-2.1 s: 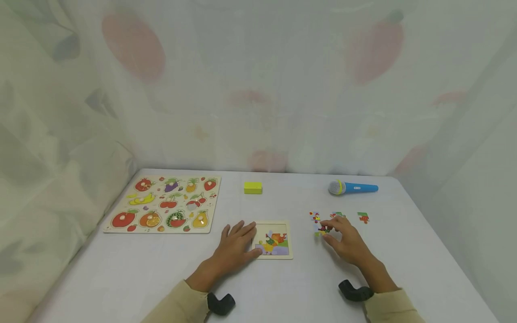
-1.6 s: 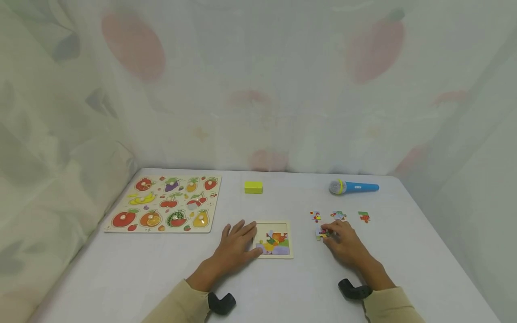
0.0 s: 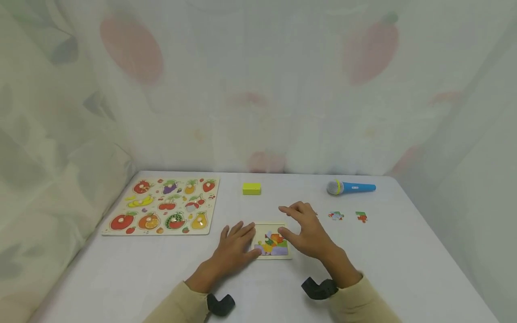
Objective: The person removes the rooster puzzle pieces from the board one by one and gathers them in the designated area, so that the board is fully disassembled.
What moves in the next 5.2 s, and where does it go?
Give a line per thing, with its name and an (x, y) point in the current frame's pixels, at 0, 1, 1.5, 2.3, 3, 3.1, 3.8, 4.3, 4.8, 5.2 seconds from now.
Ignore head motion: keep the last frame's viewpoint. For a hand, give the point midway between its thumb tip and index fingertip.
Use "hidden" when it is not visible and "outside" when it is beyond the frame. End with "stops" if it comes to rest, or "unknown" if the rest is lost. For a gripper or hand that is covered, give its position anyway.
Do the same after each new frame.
green, blue and red jigsaw piece: (271, 240) (271, 240) (271, 240) (270, 239) (271, 238) (271, 238) (280, 229) (304, 224) (331, 225) (342, 227)
right hand: (272, 221) (262, 237) (263, 237) (262, 239) (265, 237) (265, 237) (276, 227) (301, 223) (329, 223) (340, 228)

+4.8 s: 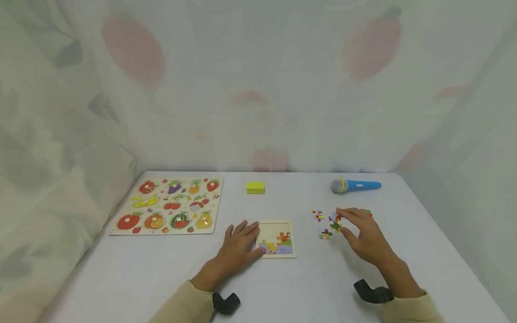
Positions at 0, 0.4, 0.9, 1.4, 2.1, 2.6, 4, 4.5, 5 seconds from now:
green, blue and red jigsaw piece: (335, 223) (346, 225) (348, 233) (348, 233) hidden hidden (348, 235) stops
right hand: (334, 221) (345, 226) (347, 230) (348, 232) (329, 215) (298, 214) (273, 241) (275, 239) (278, 231)

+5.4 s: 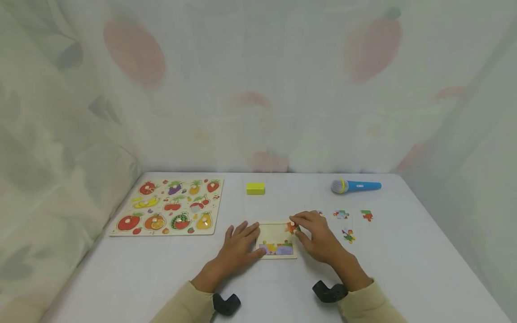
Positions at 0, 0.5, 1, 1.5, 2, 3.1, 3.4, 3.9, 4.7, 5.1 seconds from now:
orange jigsaw piece: (291, 228) (315, 222) (345, 219) (367, 226) (374, 232) hidden hidden (376, 236) stops
right hand: (286, 227) (312, 222) (343, 219) (365, 226) (374, 232) (361, 220) (345, 217) (317, 219) (277, 228) (266, 236)

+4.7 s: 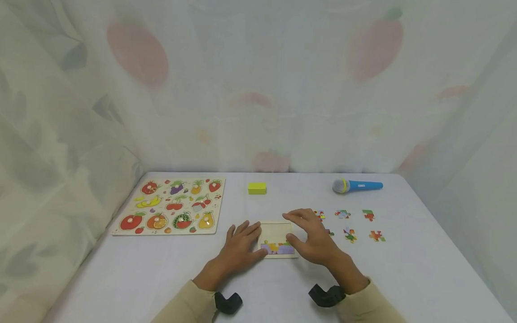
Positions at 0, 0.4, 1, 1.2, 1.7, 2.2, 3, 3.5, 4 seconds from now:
lilac corner jigsaw piece: (265, 247) (265, 247) (265, 247) (265, 247) (265, 248) (266, 247) (266, 245) (280, 236) (306, 235)
right hand: (279, 227) (268, 235) (262, 241) (261, 244) (261, 246) (264, 245) (260, 244) (277, 237) (304, 236)

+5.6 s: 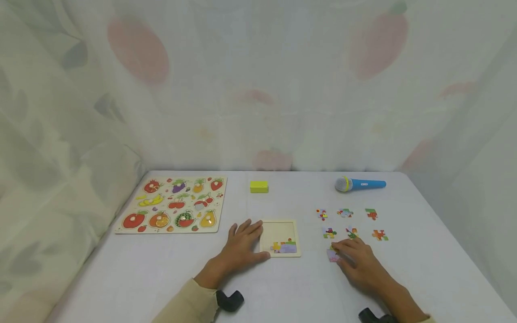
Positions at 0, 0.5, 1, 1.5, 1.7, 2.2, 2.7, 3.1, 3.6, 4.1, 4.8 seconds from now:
right hand: (330, 254) (332, 248) (318, 235) (291, 228) (282, 230) (275, 239) (276, 244) stops

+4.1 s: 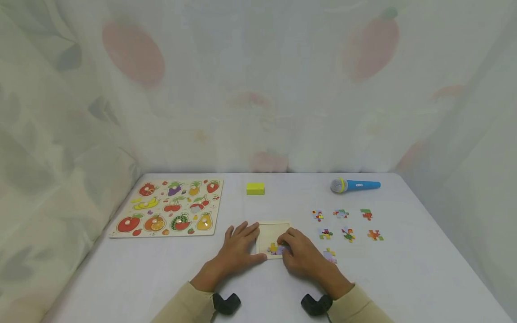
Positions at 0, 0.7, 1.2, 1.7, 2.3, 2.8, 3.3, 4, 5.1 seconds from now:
yellow and lilac jigsaw piece: (275, 249) (274, 249) (274, 249) (275, 247) (277, 242) (290, 235) (315, 234) (352, 240) (357, 253)
right hand: (275, 249) (272, 249) (271, 247) (269, 249) (272, 243) (285, 236) (310, 235) (348, 242) (352, 254)

